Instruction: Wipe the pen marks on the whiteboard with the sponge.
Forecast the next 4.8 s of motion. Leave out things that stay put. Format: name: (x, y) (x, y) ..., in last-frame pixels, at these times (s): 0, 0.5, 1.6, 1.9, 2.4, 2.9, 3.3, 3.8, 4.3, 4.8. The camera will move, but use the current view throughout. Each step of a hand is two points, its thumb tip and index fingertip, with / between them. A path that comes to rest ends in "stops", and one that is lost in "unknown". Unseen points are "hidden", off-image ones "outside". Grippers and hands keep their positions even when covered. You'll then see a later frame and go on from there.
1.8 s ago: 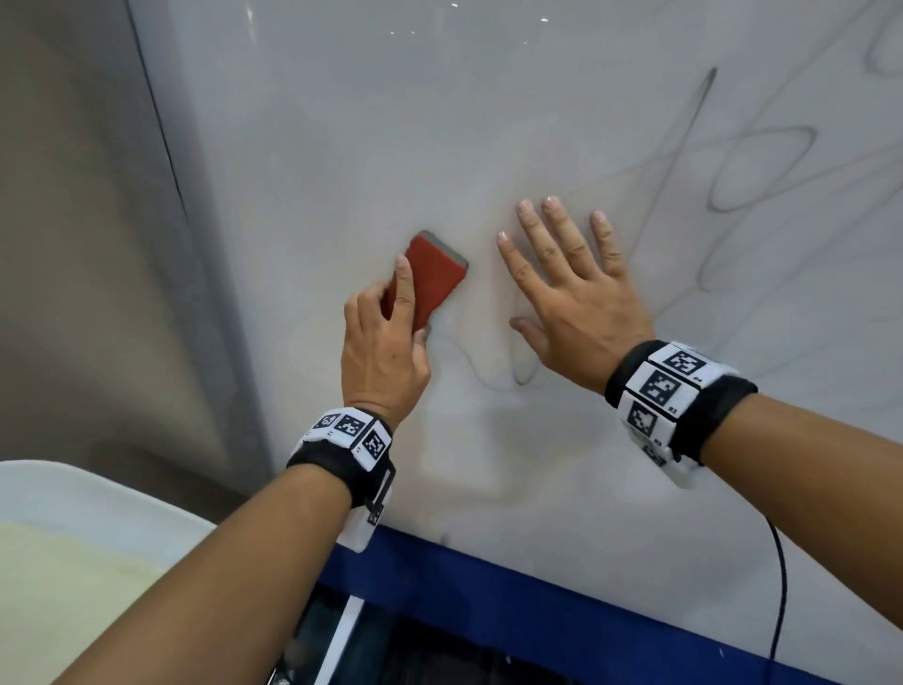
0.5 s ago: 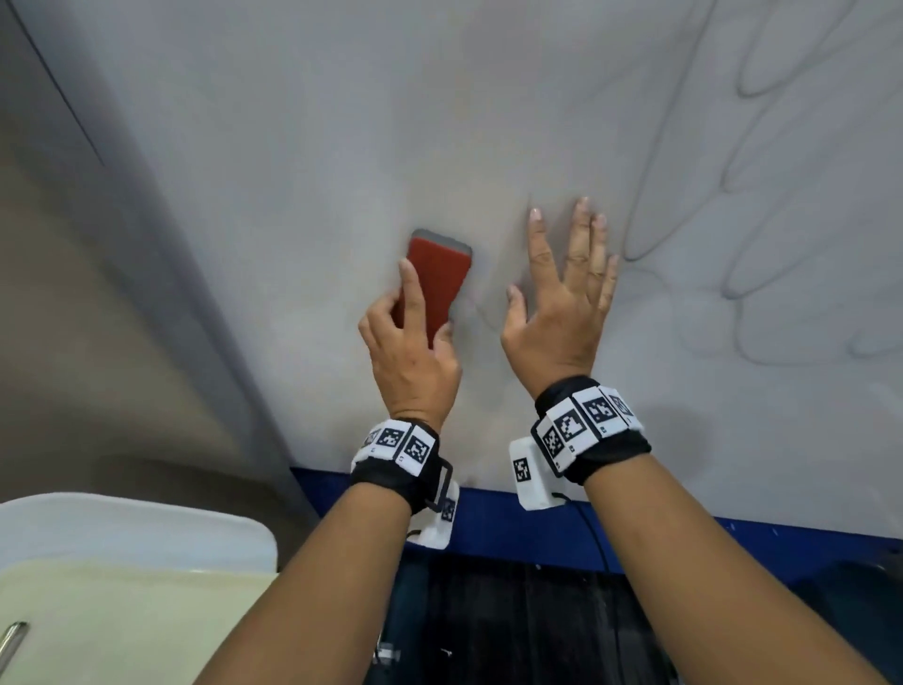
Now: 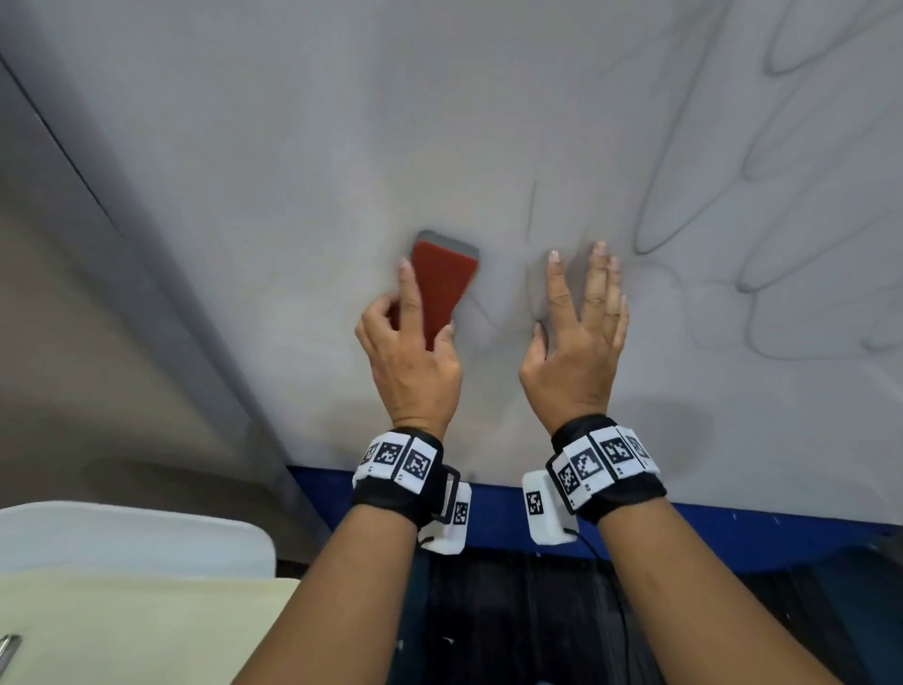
red sponge eraser: (436, 288) (420, 293) (476, 305) (537, 308) (547, 322) (543, 307) (576, 307) (605, 309) (708, 309) (728, 323)
left hand: (446, 326)/(390, 264) (455, 322)/(380, 278) (515, 332)/(445, 289) (540, 348)/(510, 285) (513, 346)/(524, 275) (499, 313)/(446, 224) (508, 314)/(457, 230) (539, 314)/(498, 237) (577, 313)/(538, 240) (627, 324)/(588, 257)
right hand: (546, 329)/(561, 253) (558, 338)/(595, 264) (571, 349)/(601, 276) (579, 353)/(605, 277) (544, 348)/(572, 299) (526, 334)/(576, 300) (554, 327)/(603, 307) (596, 336)/(646, 305) (666, 330)/(732, 307) (687, 342)/(758, 319)

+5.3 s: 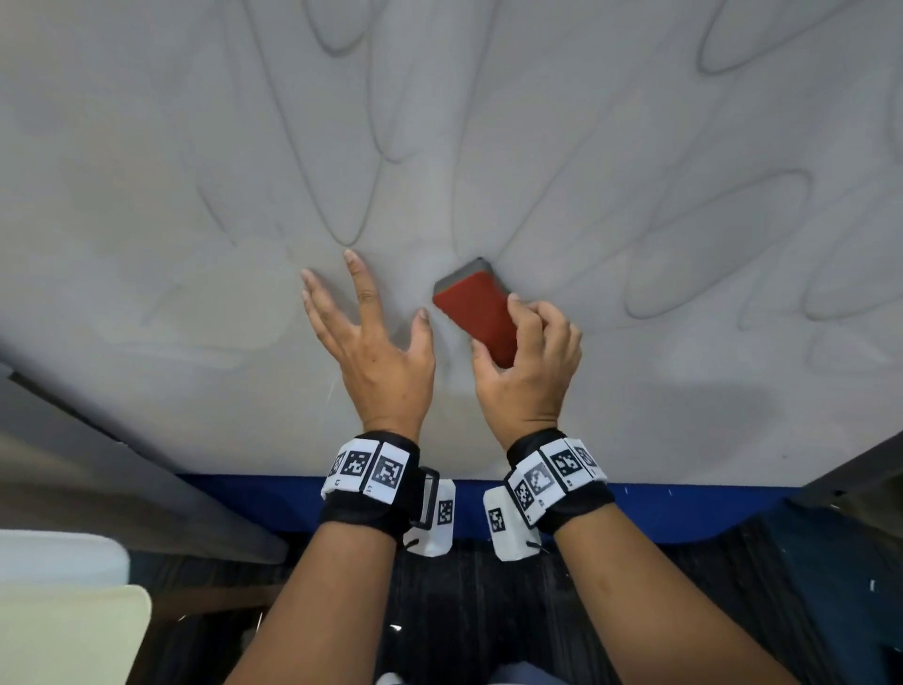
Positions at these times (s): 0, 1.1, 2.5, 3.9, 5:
red sponge eraser: (483, 312) (557, 309) (766, 302) outside outside
left hand: (423, 310)/(352, 255) (504, 316)/(423, 254) (640, 308)/(591, 249) (765, 309)/(725, 252) (806, 314)/(790, 251)
right hand: (478, 340)/(513, 298) (545, 336)/(591, 295) (722, 323)/(800, 294) (856, 333)/outside outside

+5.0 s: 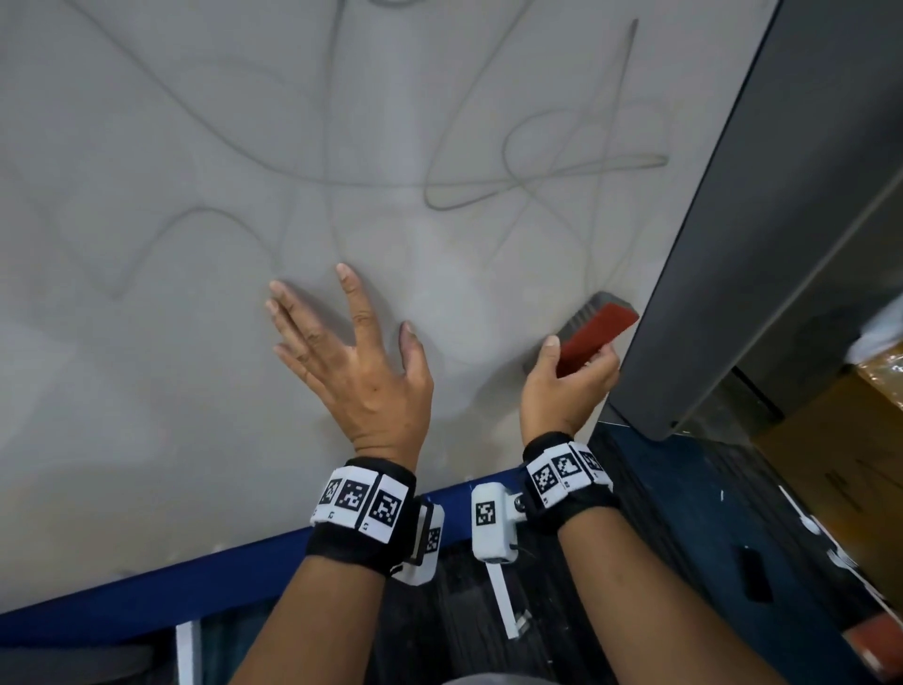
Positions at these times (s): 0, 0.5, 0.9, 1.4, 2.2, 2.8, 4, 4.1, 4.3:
red sponge eraser: (588, 336) (484, 336) (599, 321) (579, 293) (384, 290) (95, 302) outside outside outside
left hand: (405, 325)/(340, 271) (389, 338)/(349, 277) (378, 344)/(346, 283) (378, 346)/(346, 283) (263, 354)/(238, 305) (145, 341)/(6, 273) outside outside outside
right hand: (550, 337)/(597, 336) (458, 355)/(508, 326) (562, 324)/(605, 324) (534, 301)/(586, 291) (338, 315)/(407, 284) (191, 348)/(156, 311) (17, 350)/outside (17, 351)/outside (17, 351)/outside

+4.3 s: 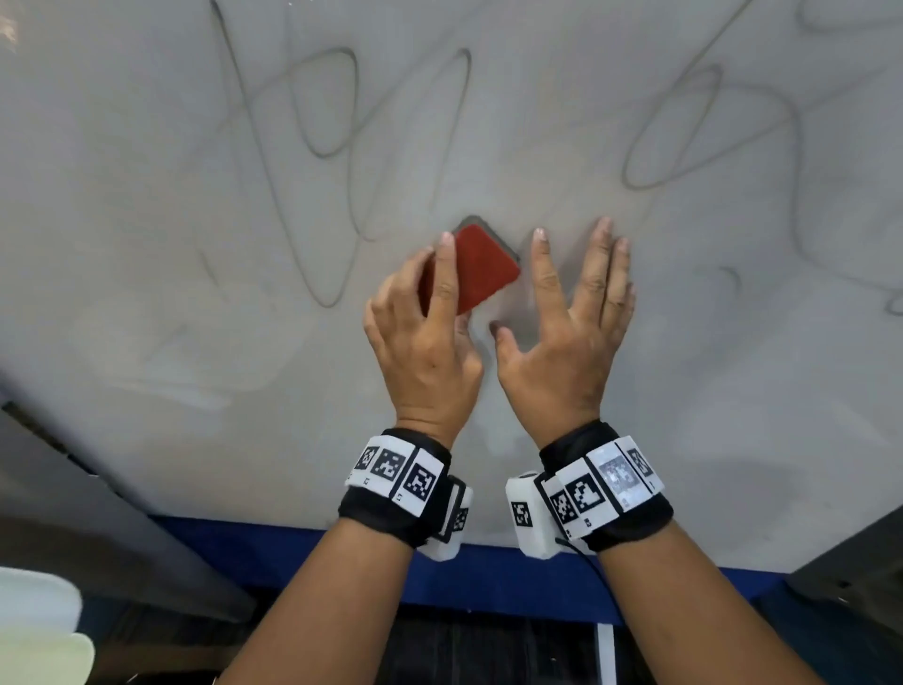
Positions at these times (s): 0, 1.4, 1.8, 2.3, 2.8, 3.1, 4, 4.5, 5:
red sponge eraser: (466, 270) (259, 257) (284, 255) (135, 220) (226, 160) (147, 107) (255, 79) (209, 19) (324, 155)
left hand: (459, 318)/(437, 239) (296, 288)/(214, 244) (291, 301)/(226, 233) (188, 247)/(89, 210) (245, 224)/(167, 126) (209, 169)/(94, 88) (283, 165)/(202, 42) (256, 112)/outside (319, 199)/(289, 101)
right hand: (497, 329)/(545, 235) (431, 292)/(458, 222) (398, 296)/(452, 221) (378, 291)/(441, 222) (371, 228)/(420, 141) (359, 224)/(400, 121) (377, 149)/(420, 15) (383, 150)/(407, 5) (455, 152)/(412, 10)

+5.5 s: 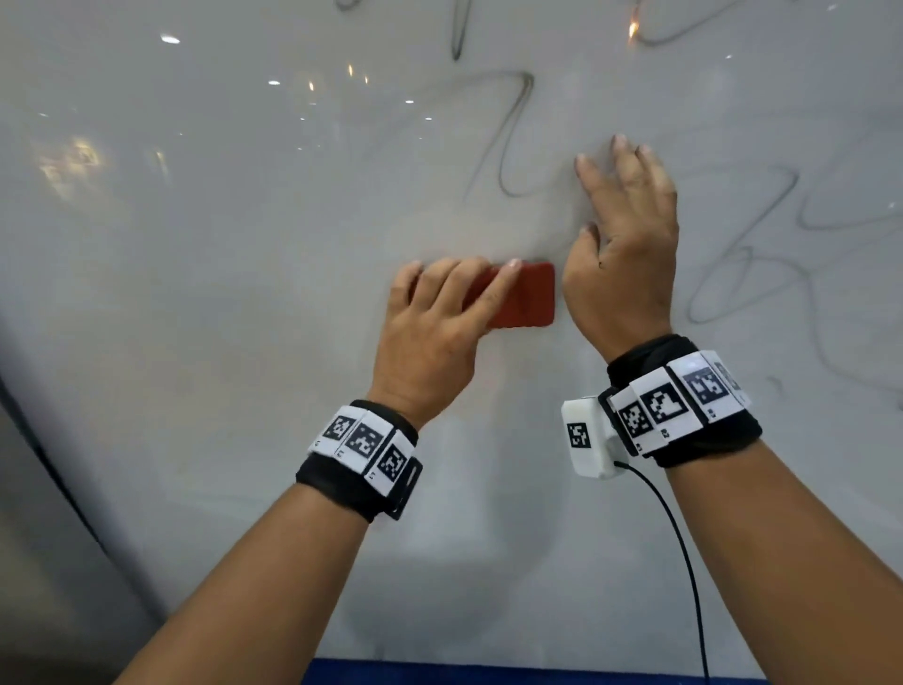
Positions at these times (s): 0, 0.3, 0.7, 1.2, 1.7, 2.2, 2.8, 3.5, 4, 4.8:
red sponge eraser: (494, 295) (470, 223) (468, 204) (433, 80) (481, 122) (364, 57) (422, 68) (443, 0) outside outside
left hand: (478, 311)/(504, 256) (450, 256)/(470, 178) (442, 232)/(474, 155) (421, 149)/(413, 28) (457, 167)/(498, 71) (364, 135)/(331, 12) (412, 121)/(411, 17) (424, 71)/outside outside outside
right hand: (601, 236)/(589, 159) (589, 235)/(576, 156) (562, 208)/(564, 127) (597, 161)/(595, 66) (602, 145)/(584, 61) (607, 114)/(580, 34) (565, 115)/(562, 23) (513, 91)/outside (515, 98)/outside (542, 56)/outside

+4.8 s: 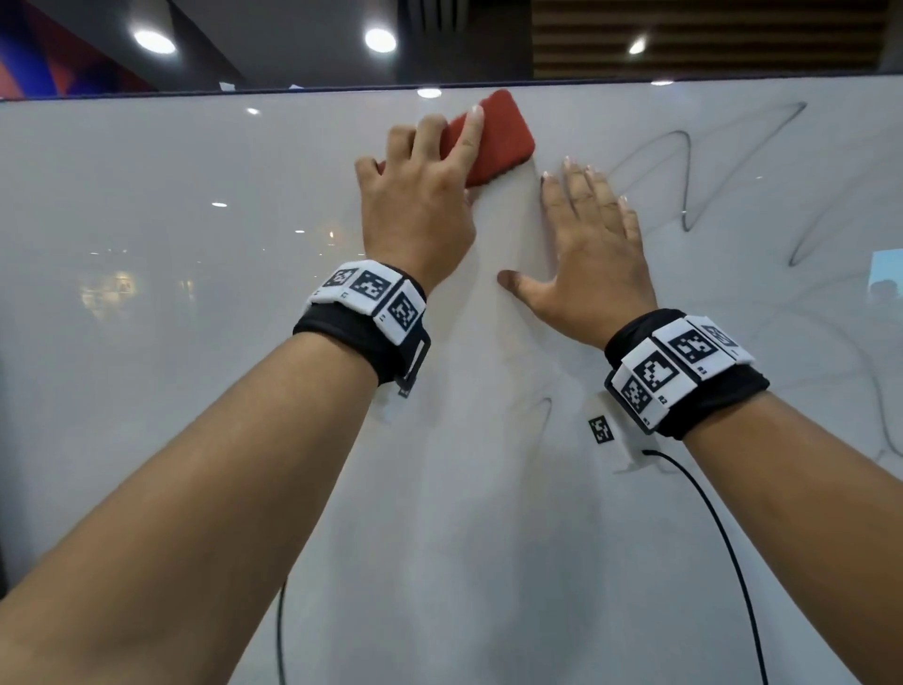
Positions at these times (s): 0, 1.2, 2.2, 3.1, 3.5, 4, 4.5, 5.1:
red sponge eraser: (477, 143) (516, 185) (584, 167) (509, 342) (488, 413) (501, 405) (534, 426) (548, 441)
left hand: (463, 190)/(463, 106) (461, 225)/(410, 143) (448, 234)/(422, 174) (412, 303)/(407, 245) (405, 336)/(406, 277) (478, 375)/(457, 349) (521, 458)/(543, 396) (536, 463)/(566, 415)
right hand: (505, 268)/(555, 169) (536, 239)/(544, 181) (594, 234)/(611, 183) (533, 395)/(533, 349) (521, 464)/(512, 420) (494, 472)/(521, 417) (649, 396)/(632, 360) (671, 410)/(653, 365)

